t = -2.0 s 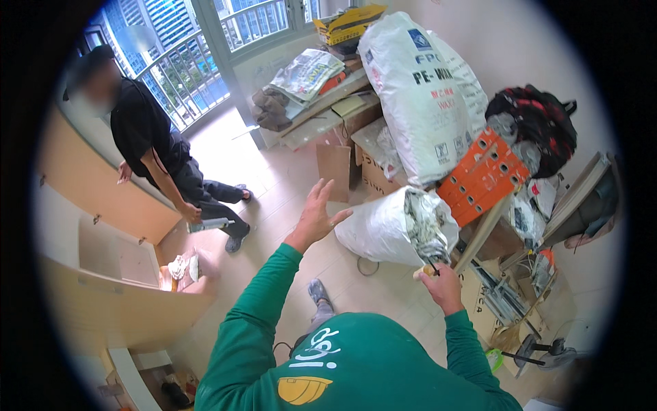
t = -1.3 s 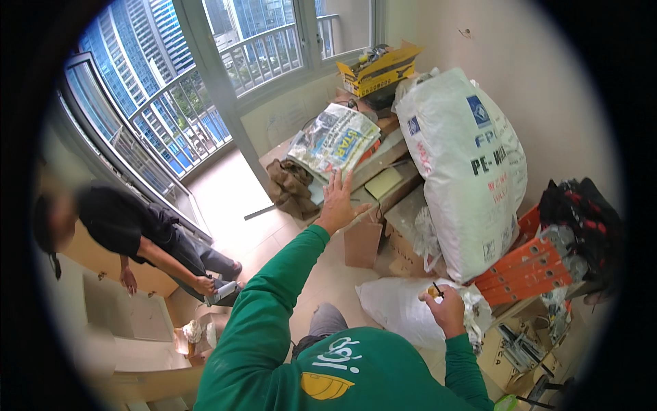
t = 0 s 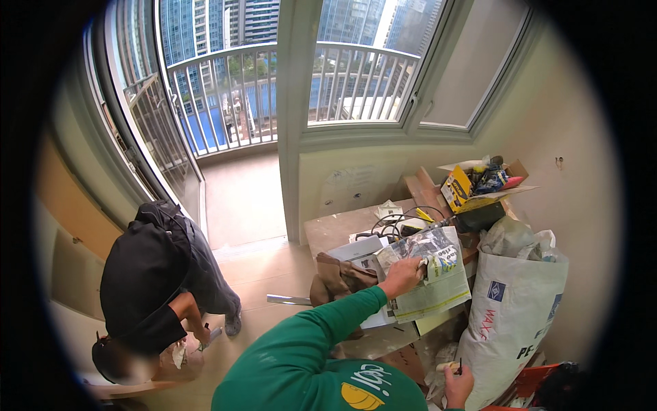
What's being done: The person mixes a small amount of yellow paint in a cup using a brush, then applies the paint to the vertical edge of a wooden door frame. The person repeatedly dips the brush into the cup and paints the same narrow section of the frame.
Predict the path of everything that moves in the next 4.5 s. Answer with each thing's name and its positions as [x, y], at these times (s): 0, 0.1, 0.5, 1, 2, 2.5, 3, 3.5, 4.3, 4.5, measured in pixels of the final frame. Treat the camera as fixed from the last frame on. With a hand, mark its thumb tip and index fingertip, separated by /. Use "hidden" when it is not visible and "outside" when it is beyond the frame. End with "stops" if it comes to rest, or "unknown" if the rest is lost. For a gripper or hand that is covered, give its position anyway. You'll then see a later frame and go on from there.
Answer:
small cup of yellow paint: [450, 368] [451, 369] [454, 372] [443, 383] [443, 400] outside outside outside outside outside
thin black paintbrush: [460, 366] [462, 366] [465, 371] [452, 385] [450, 403] outside outside outside outside hidden
folded newspaper: [426, 271] [424, 272] [426, 282] [430, 291] [413, 265] [432, 235] [431, 231] [438, 248] stops
left hand: [420, 268]/[421, 265] [422, 273]/[426, 267] [422, 279]/[420, 277] [425, 298]/[445, 264] [403, 224]/[394, 221] [419, 266]/[425, 240] [430, 262]/[437, 233] [417, 333]/[447, 308] outside unknown
right hand: [447, 369]/[455, 370] [449, 370]/[456, 371] [451, 373]/[459, 375] [441, 384]/[449, 385] [442, 401]/[449, 403] outside outside outside outside unknown

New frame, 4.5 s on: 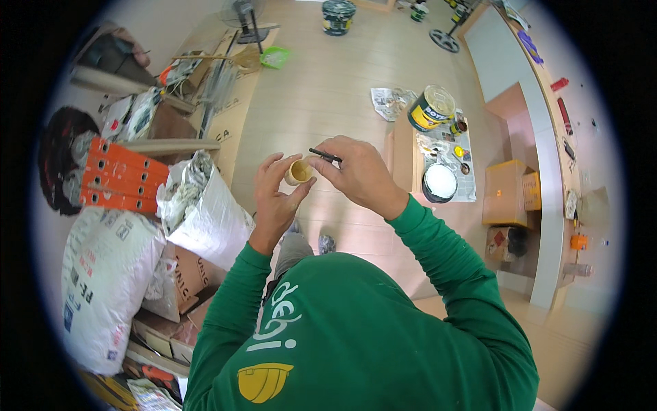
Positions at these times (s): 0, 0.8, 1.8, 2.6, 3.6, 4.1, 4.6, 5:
small cup of yellow paint: [299, 172] [313, 49] outside outside outside stops
thin black paintbrush: [325, 155] [324, 36] outside outside outside outside outside outside
flat stirring stick: [307, 164] [316, 33] outside outside outside stops
left hand: [311, 183]/[298, 159] [321, 60]/[316, 40] outside outside outside stops
right hand: [311, 163]/[318, 158] [326, 36]/[325, 30] outside outside outside outside outside outside

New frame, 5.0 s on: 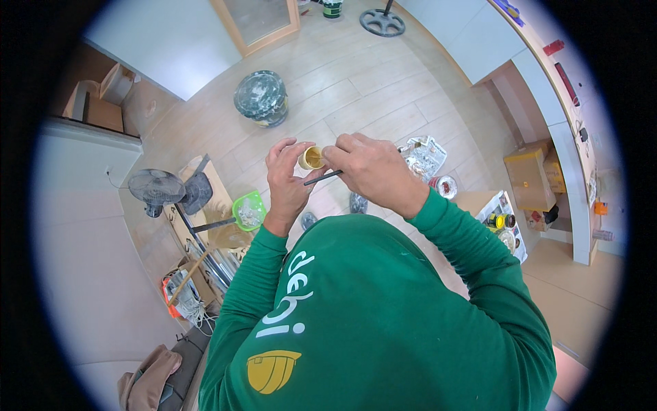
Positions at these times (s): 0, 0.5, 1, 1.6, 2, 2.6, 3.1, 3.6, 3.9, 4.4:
small cup of yellow paint: [312, 158] [309, 156] [312, 153] [316, 155] [317, 158] [318, 163] [317, 163] [299, 170] [276, 181] [258, 164]
thin black paintbrush: [324, 177] [325, 160] [323, 157] [325, 158] [327, 161] [328, 165] [327, 178] [317, 159] [291, 171] [271, 154]
flat stirring stick: [318, 159] [317, 153] [319, 149] [323, 150] [325, 154] [326, 159] [325, 163] [303, 166] [277, 178] [258, 161]
left hand: [326, 168]/[312, 146] [323, 164]/[308, 144] [323, 162]/[310, 141] [325, 164]/[314, 143] [329, 168]/[316, 147] [328, 172]/[317, 151] [322, 174]/[314, 150] [312, 178]/[295, 158] [289, 187]/[271, 168] [273, 171]/[256, 153]
right hand: [337, 166]/[334, 156] [330, 159]/[332, 153] [328, 156]/[331, 149] [331, 156]/[336, 150] [333, 160]/[337, 153] [334, 165]/[340, 159] [340, 170]/[339, 162] [317, 163]/[317, 158] [290, 174]/[294, 170] [270, 162]/[280, 159]

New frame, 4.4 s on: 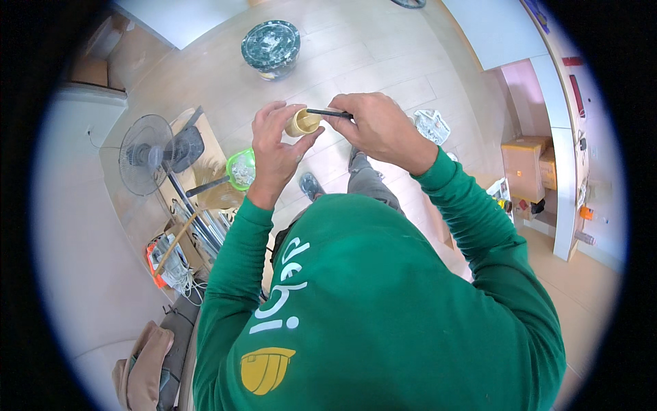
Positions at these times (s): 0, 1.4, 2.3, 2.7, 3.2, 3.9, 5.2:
small cup of yellow paint: [304, 122] [349, 91] [360, 97] [357, 95] [361, 95] [358, 94] [217, 58]
thin black paintbrush: [331, 113] [382, 81] [390, 92] [384, 96] [398, 85] [387, 86] [299, 23]
flat stirring stick: [312, 119] hidden hidden hidden [388, 83] [377, 82] [220, 44]
left hand: [319, 132]/[305, 109] [356, 102]/[350, 75] [370, 108]/[362, 80] [367, 108]/[360, 80] [370, 105]/[363, 80] [370, 104]/[359, 79] [232, 60]/[209, 48]
right hand: [332, 123]/[339, 121] [381, 86]/[386, 76] [392, 95]/[398, 86] [387, 100]/[385, 90] [398, 92]/[400, 81] [390, 89]/[390, 78] [279, 35]/[294, 31]

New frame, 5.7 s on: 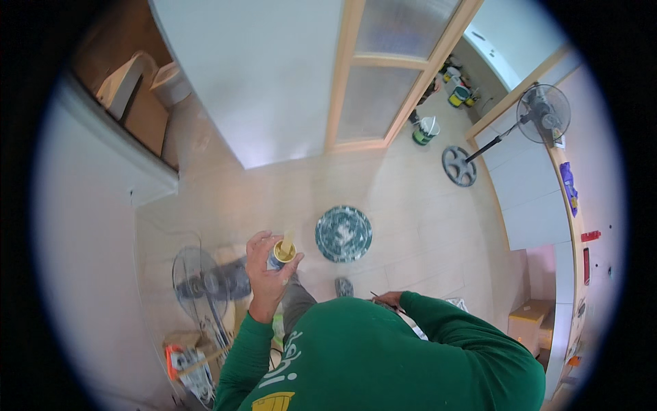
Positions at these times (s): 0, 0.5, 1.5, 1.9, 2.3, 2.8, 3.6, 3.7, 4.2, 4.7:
small cup of yellow paint: [282, 254] [248, 159] [251, 78] [244, 83] [249, 83] [261, 95] [282, 113] [284, 114] [274, 120] [267, 122]
thin black paintbrush: [377, 297] [357, 270] [316, 174] [265, 184] [249, 117] [253, 122] [276, 138] [278, 138] [266, 147] [255, 147]
flat stirring stick: [287, 241] [255, 152] [259, 73] [255, 80] [261, 81] [273, 91] [298, 109] [300, 109] [291, 116] [285, 118]
left hand: [299, 257]/[280, 239] [257, 169]/[246, 146] [257, 87]/[253, 69] [245, 92]/[251, 75] [247, 96]/[259, 81] [248, 107]/[273, 93] [236, 174]/[238, 172] [233, 176]/[234, 174] [233, 170]/[235, 168] [254, 130]/[256, 132]
right hand: [369, 298]/[373, 306] [357, 278]/[365, 282] [308, 182]/[316, 189] [258, 186]/[264, 193] [238, 111]/[258, 111] [245, 106]/[269, 104] [265, 121]/[291, 117] [264, 121]/[290, 117] [257, 127]/[283, 125] [247, 129]/[269, 130]

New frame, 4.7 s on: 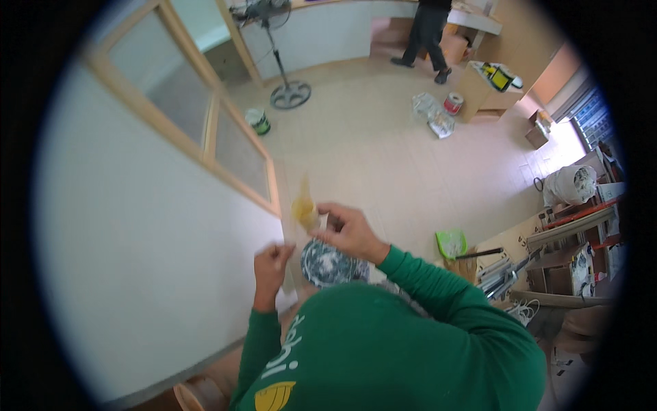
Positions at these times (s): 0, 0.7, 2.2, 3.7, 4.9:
small cup of yellow paint: [305, 213] [281, 241] [256, 244] [203, 75] [178, 62]
thin black paintbrush: [335, 223] [317, 252] hidden hidden hidden
flat stirring stick: [305, 190] [278, 219] [252, 223] [214, 56] [185, 48]
left hand: [293, 251]/[290, 253] [290, 256]/[285, 237] [270, 259]/[258, 238] [204, 86]/[200, 64] [186, 71]/[186, 54]
right hand: [313, 235]/[313, 212] [296, 267]/[296, 236] [325, 273]/[337, 259] [328, 256]/[349, 258] [326, 227]/[336, 229]

